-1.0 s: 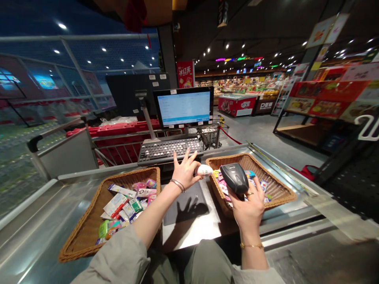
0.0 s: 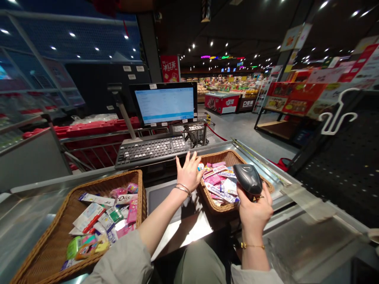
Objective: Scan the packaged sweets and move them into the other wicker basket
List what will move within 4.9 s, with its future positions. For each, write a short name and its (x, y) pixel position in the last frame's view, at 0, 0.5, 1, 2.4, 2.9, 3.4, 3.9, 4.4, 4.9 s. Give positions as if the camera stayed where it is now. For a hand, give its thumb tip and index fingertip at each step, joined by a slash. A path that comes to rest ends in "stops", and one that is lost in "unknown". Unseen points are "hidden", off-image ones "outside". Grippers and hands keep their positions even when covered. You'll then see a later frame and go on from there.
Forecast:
black handheld barcode scanner: (248, 179) (221, 179) (173, 191) (163, 198) (159, 199) (161, 198) (165, 194) (173, 194) (175, 194)
flat pink sweet packet: (133, 210) (133, 210) (133, 210) (133, 209) (112, 220) (111, 219) (121, 199) (141, 186) (153, 181)
left hand: (205, 169)/(203, 158) (174, 195)/(174, 184) (117, 214)/(119, 204) (122, 210)/(129, 209) (103, 224)/(104, 223) (105, 228)/(107, 211) (115, 208)/(115, 191) (133, 194)/(135, 178) (144, 188)/(146, 172)
right hand: (238, 184)/(250, 183) (213, 189)/(223, 181) (172, 204)/(175, 196) (162, 208)/(166, 203) (158, 211)/(163, 205) (160, 210)/(164, 204) (164, 208)/(168, 202) (173, 206)/(175, 198) (178, 206)/(178, 198)

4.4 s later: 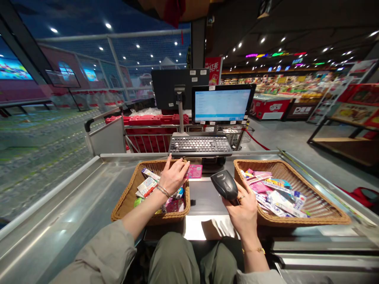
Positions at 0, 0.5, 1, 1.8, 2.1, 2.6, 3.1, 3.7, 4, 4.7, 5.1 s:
black handheld barcode scanner: (225, 185) (227, 186) (228, 185) (227, 185) (231, 185) (245, 185) (263, 186) (286, 189) (299, 192) (313, 198) (277, 187)
flat pink sweet packet: (193, 171) (204, 169) (209, 168) (210, 168) (212, 167) (222, 166) (238, 167) (256, 171) (266, 174) (262, 191) (262, 191)
left hand: (187, 176)/(191, 163) (197, 173)/(202, 160) (201, 173)/(206, 160) (202, 173)/(206, 159) (203, 172)/(208, 158) (213, 171)/(217, 157) (229, 172)/(233, 157) (246, 175)/(252, 160) (254, 176)/(262, 163) (255, 180)/(254, 167) (221, 187)/(220, 174)
right hand: (225, 195)/(227, 190) (229, 197)/(230, 189) (231, 196)/(231, 188) (231, 197)/(231, 188) (233, 197)/(234, 188) (244, 195)/(247, 186) (259, 194)/(267, 186) (278, 196)/(289, 194) (289, 198)/(301, 197) (298, 201)/(315, 206) (268, 195)/(278, 193)

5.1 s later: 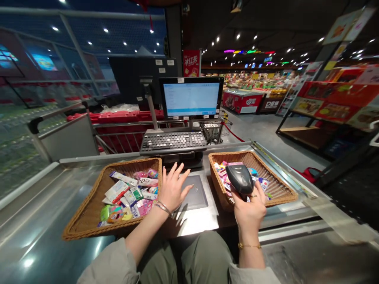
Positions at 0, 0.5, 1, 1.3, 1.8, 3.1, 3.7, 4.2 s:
black handheld barcode scanner: (240, 178) (197, 182) (169, 188) (166, 189) (166, 188) (169, 188) (171, 187) (177, 185)
white packet with red edge: (117, 192) (117, 192) (117, 192) (117, 192) (117, 192) (124, 198) (122, 196) (127, 188)
left hand: (191, 184)/(190, 171) (145, 194)/(145, 180) (132, 203)/(136, 186) (125, 206)/(133, 188) (122, 205)/(129, 188) (124, 212)/(138, 185) (122, 209)/(131, 186) (132, 199)/(138, 174)
right hand: (232, 187)/(241, 183) (196, 193)/(199, 187) (171, 199)/(171, 194) (167, 199)/(168, 194) (166, 197)/(168, 194) (168, 197)/(171, 194) (170, 197)/(173, 195) (176, 195)/(179, 191)

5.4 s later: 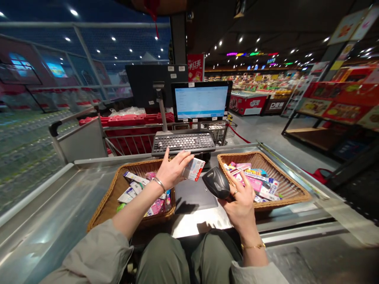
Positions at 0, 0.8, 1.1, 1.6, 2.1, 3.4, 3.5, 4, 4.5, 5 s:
black handheld barcode scanner: (216, 183) (216, 183) (216, 183) (219, 183) (227, 181) (281, 184) (284, 185) (288, 187) (250, 181) (206, 178)
white packet with red edge: (194, 169) (194, 169) (194, 169) (195, 168) (202, 167) (237, 172) (242, 173) (245, 173) stops
left hand: (185, 173)/(194, 156) (185, 172)/(195, 156) (185, 172)/(195, 156) (187, 173)/(196, 155) (194, 174)/(203, 154) (232, 180)/(237, 158) (238, 179)/(242, 157) (243, 176)/(239, 159) (208, 188)/(203, 169) (164, 193)/(160, 174)
right hand: (220, 191)/(221, 182) (220, 191)/(220, 185) (220, 192)/(220, 184) (222, 193)/(222, 183) (228, 191)/(230, 182) (268, 187)/(280, 187) (271, 187)/(283, 188) (275, 188)/(284, 193) (241, 187)/(251, 182) (203, 188)/(206, 181)

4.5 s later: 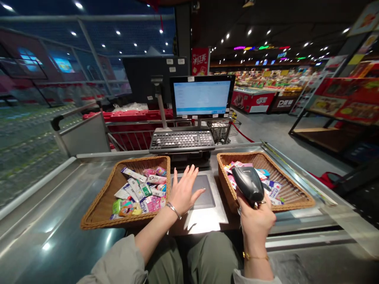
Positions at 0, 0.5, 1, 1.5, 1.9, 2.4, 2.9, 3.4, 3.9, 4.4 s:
black handheld barcode scanner: (248, 184) (201, 178) (177, 180) (172, 183) (172, 182) (170, 183) (172, 184) (180, 182) (187, 181) (192, 181)
long white sweet packet with blue ends: (134, 174) (134, 174) (134, 174) (134, 174) (136, 177) (133, 177) (130, 178) (150, 169) (168, 164) (178, 162)
left hand: (203, 189)/(199, 169) (158, 192)/(155, 172) (133, 191)/(133, 173) (131, 184)/(138, 172) (133, 178)/(139, 175) (131, 177)/(133, 180) (124, 177)/(129, 176) (141, 171)/(146, 166) (158, 166)/(162, 161) (170, 164)/(175, 158)
right hand: (238, 190)/(250, 186) (197, 189)/(202, 182) (176, 190)/(178, 184) (171, 192)/(174, 188) (170, 191)/(173, 187) (169, 192)/(171, 187) (171, 192)/(174, 187) (180, 192)/(182, 186) (187, 191)/(189, 185) (193, 190)/(195, 183)

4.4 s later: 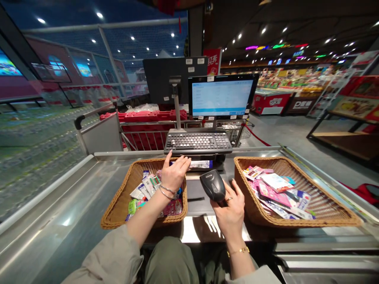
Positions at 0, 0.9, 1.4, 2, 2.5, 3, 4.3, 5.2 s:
black handheld barcode scanner: (213, 185) (214, 186) (217, 185) (233, 184) (253, 187) (287, 193) (331, 210) (232, 186)
long white sweet packet with blue ends: (198, 164) (200, 164) (201, 163) (209, 163) (222, 164) (241, 166) (266, 176) (266, 176)
left hand: (189, 167)/(194, 160) (191, 165)/(195, 160) (194, 166)/(197, 160) (202, 165)/(204, 159) (216, 165)/(218, 160) (238, 167)/(239, 161) (262, 177)/(264, 164) (177, 184)/(178, 175)
right hand: (214, 196)/(216, 188) (216, 197)/(216, 190) (218, 196)/(221, 187) (231, 194)/(236, 185) (248, 196)/(257, 188) (274, 199)/(296, 196) (309, 208)/(324, 214) (229, 197)/(233, 189)

